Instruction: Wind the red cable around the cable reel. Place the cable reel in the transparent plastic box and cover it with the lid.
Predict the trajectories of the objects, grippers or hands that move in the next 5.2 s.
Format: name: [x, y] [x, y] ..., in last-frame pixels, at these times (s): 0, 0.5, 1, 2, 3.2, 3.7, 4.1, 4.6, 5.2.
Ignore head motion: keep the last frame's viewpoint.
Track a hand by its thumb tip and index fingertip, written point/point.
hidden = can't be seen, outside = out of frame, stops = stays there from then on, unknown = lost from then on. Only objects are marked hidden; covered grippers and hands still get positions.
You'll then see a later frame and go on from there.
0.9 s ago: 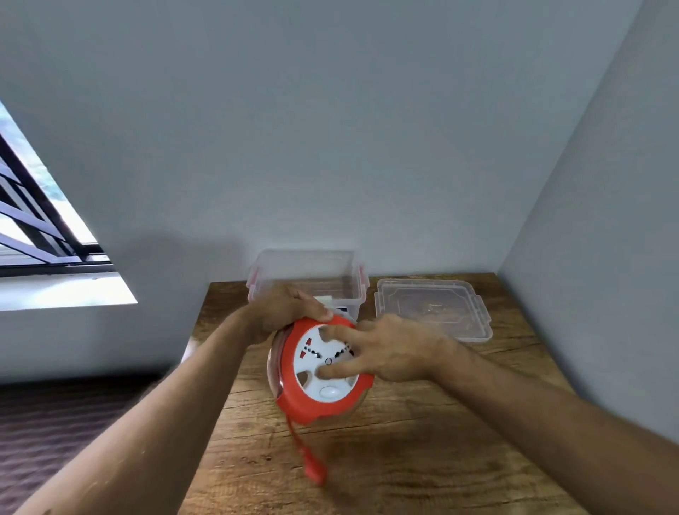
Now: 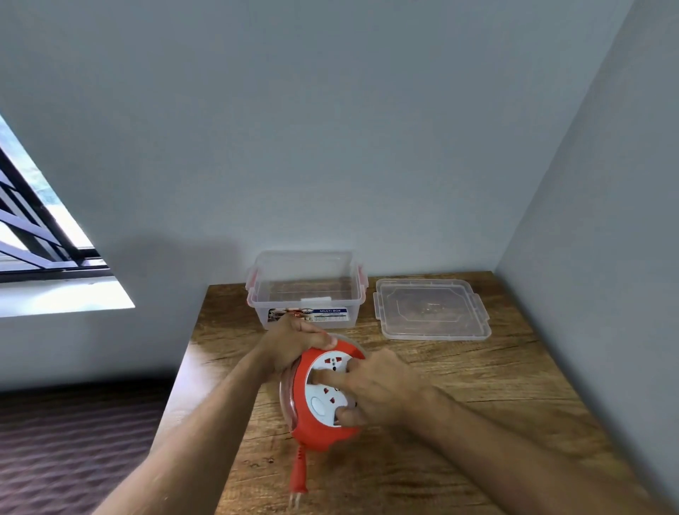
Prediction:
red and white cable reel: [326, 392] [349, 415] [347, 416] [347, 416] [341, 306] [331, 305] [328, 323] [329, 331] [330, 330]
transparent plastic box with red latches: [308, 290] [308, 290] [306, 285] [333, 327] [335, 339] stops
left hand: [335, 343]/[337, 343] [330, 379]/[330, 386] [248, 282]/[248, 293] [269, 339]/[269, 344] [311, 294]/[310, 305] [306, 296]/[294, 284] [314, 294]/[296, 310] [308, 303]/[300, 306] [322, 337]/[334, 322]
right hand: [331, 409]/[309, 367] [367, 415]/[342, 388] [351, 280]/[359, 288] [393, 337]/[396, 342] [360, 287]/[368, 299] [349, 288]/[355, 275] [345, 306]/[351, 293] [346, 299]/[353, 303] [395, 332]/[394, 329]

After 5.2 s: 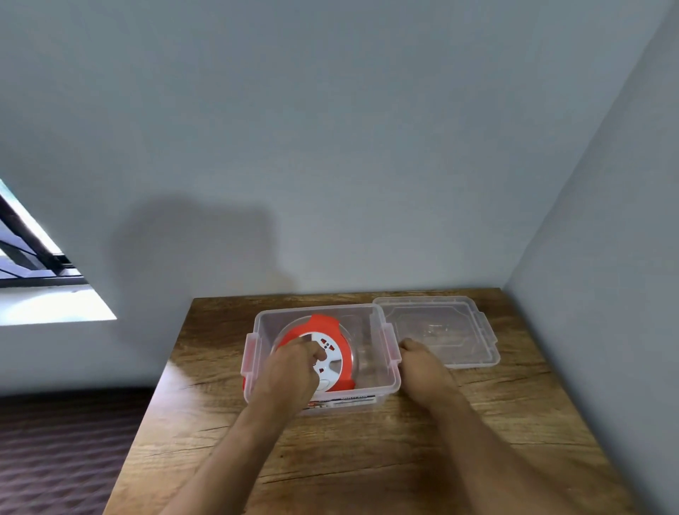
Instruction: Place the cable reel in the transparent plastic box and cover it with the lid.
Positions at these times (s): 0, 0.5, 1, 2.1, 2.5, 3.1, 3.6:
transparent plastic lid: [436, 331] [449, 315] [350, 249] [322, 345] stops
left hand: [308, 366]/[322, 349] [299, 368]/[317, 347] [277, 302]/[288, 302] [255, 367]/[251, 372] [256, 371]/[256, 375] [244, 356]/[245, 367] [245, 364]/[248, 374]
right hand: [389, 361]/[389, 356] [424, 332]/[424, 324] [404, 269]/[418, 277] [387, 355]/[396, 355] [388, 358]/[383, 356] [389, 338]/[388, 340] [391, 338]/[393, 333]

